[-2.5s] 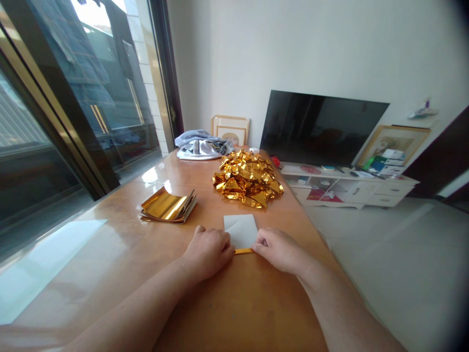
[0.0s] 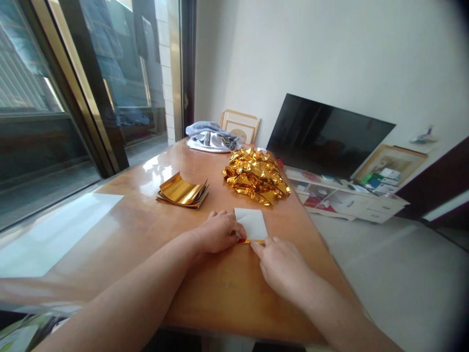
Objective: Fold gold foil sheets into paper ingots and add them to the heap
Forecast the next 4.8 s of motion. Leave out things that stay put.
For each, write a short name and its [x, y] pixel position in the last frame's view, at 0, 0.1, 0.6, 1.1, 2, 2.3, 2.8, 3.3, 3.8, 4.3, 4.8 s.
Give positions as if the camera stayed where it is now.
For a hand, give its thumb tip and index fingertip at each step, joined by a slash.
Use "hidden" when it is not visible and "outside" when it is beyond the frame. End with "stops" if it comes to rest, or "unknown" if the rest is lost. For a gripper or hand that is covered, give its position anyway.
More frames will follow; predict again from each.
gold foil sheet with white back: [251, 225] [251, 225] [250, 225] [250, 225] [250, 224] [250, 225] [250, 224] [250, 212] [238, 195] [244, 217] [242, 223]
left hand: [236, 238]/[245, 241] [236, 237]/[245, 240] [236, 235]/[243, 237] [239, 234]/[243, 236] [237, 237]/[241, 237] [236, 237]/[241, 238] [234, 239]/[241, 239] [239, 208]/[234, 214] [242, 216]/[238, 218] [248, 238]/[245, 240] [236, 239]/[240, 242]
right hand: [265, 256]/[254, 247] [264, 258]/[252, 246] [262, 263]/[243, 243] [262, 261]/[242, 242] [271, 260]/[252, 242] [283, 258]/[266, 244] [271, 241]/[268, 242] [263, 226]/[263, 231] [263, 224]/[259, 223] [254, 240]/[252, 242] [257, 242]/[253, 245]

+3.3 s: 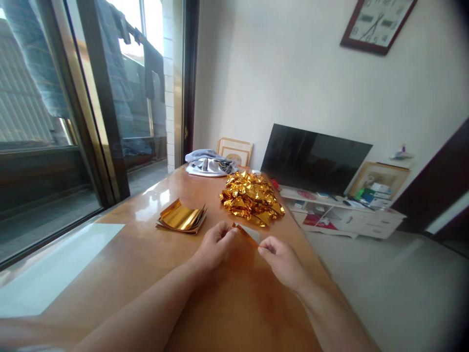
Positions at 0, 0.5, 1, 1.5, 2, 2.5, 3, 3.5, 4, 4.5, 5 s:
gold foil sheet with white back: [248, 235] [236, 219] [242, 240] [241, 247] stops
left hand: [237, 231]/[232, 238] [240, 240]/[236, 242] [247, 262]/[245, 265] [235, 264]/[240, 268] [228, 261]/[231, 262] [225, 260]/[230, 260] [228, 258]/[242, 262] [235, 264]/[247, 268] [238, 265]/[249, 269] [239, 266]/[248, 267] [230, 260]/[239, 263]
right hand: [261, 249]/[262, 254] [260, 247]/[257, 246] [253, 264]/[251, 267] [256, 266]/[253, 270] [254, 261]/[253, 261] [255, 263]/[254, 260] [256, 263]/[255, 258] [257, 262]/[256, 260] [250, 277]/[249, 266] [258, 272]/[258, 257] [254, 278]/[244, 266]

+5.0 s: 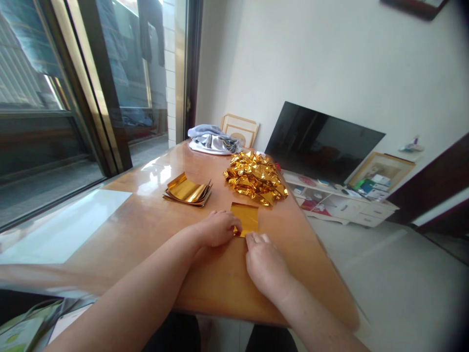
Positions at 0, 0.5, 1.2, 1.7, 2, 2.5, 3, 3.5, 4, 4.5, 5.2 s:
gold foil sheet with white back: [245, 219] [246, 220] [245, 221] [244, 221] [244, 220] [244, 220] [245, 221] [245, 220] [245, 220] [251, 216] [257, 208]
left hand: [234, 232]/[241, 235] [230, 231]/[236, 233] [230, 229]/[227, 231] [227, 230]/[227, 231] [226, 227]/[228, 228] [231, 224]/[229, 230] [230, 230]/[229, 230] [227, 231]/[228, 230] [227, 230]/[230, 231] [236, 217]/[232, 218] [240, 219]/[240, 217]
right hand: [256, 248]/[247, 238] [252, 248]/[244, 233] [251, 249]/[243, 233] [248, 249]/[235, 234] [244, 249]/[231, 234] [251, 247]/[240, 231] [248, 250]/[236, 236] [265, 251]/[253, 238] [268, 235]/[263, 234] [258, 233]/[258, 237] [269, 219]/[264, 214]

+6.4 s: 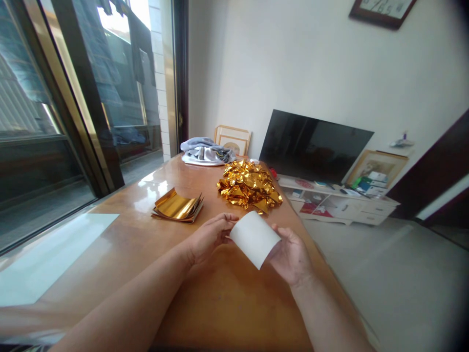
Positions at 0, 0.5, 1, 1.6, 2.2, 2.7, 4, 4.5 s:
gold foil sheet with white back: [254, 238] [240, 235] [239, 233] [244, 232] [242, 238] stops
left hand: [235, 228]/[241, 222] [231, 227]/[229, 219] [232, 229]/[228, 224] [231, 243]/[235, 241] [230, 252]/[236, 255] [231, 258]/[235, 258] [231, 245]/[225, 250] [229, 244]/[224, 250]
right hand: [276, 229]/[275, 227] [267, 238]/[267, 223] [257, 244]/[250, 240] [260, 243]/[254, 242] [259, 256]/[254, 258] [259, 258]/[254, 259] [260, 249]/[264, 256] [259, 249]/[263, 256]

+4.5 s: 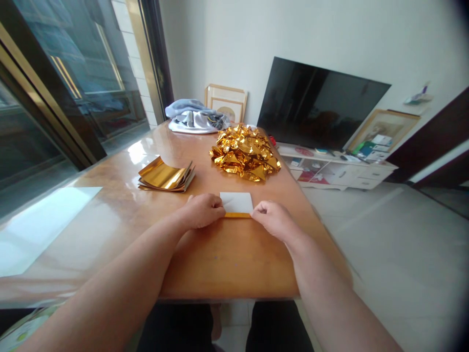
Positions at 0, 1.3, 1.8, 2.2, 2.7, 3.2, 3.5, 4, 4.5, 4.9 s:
left hand: [223, 211]/[218, 217] [222, 214]/[227, 211] [232, 218]/[240, 223] [235, 220]/[238, 227] [236, 223]/[238, 225] [235, 223]/[240, 224] [236, 223]/[241, 224] [229, 221]/[230, 225] [216, 211]/[219, 216] [214, 211]/[220, 214]
right hand: [254, 214]/[257, 220] [253, 215]/[256, 220] [253, 215]/[256, 220] [254, 215]/[258, 218] [260, 210]/[256, 210] [254, 229]/[255, 214] [252, 223]/[246, 205] [248, 229]/[241, 214] [246, 230]/[237, 214] [244, 231]/[231, 214]

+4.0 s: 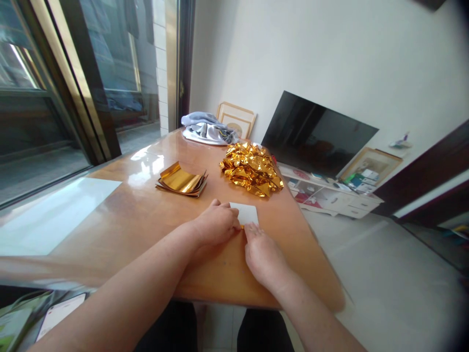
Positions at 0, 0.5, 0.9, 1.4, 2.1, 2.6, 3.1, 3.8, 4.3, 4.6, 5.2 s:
gold foil sheet with white back: [245, 215] [244, 216] [243, 216] [243, 217] [243, 215] [241, 214] [244, 216] [242, 216] [241, 217] [250, 205] [252, 210]
left hand: [237, 230]/[237, 234] [224, 219]/[226, 224] [223, 219]/[227, 222] [228, 220]/[230, 223] [237, 220]/[233, 224] [240, 225]/[233, 225] [237, 226]/[232, 222] [223, 228]/[231, 225] [224, 227]/[230, 225] [237, 193]/[229, 199] [247, 202]/[243, 205]
right hand: [253, 240]/[246, 225] [251, 240]/[242, 225] [249, 241]/[237, 223] [248, 242]/[232, 223] [252, 231]/[243, 230] [249, 224]/[251, 225] unknown

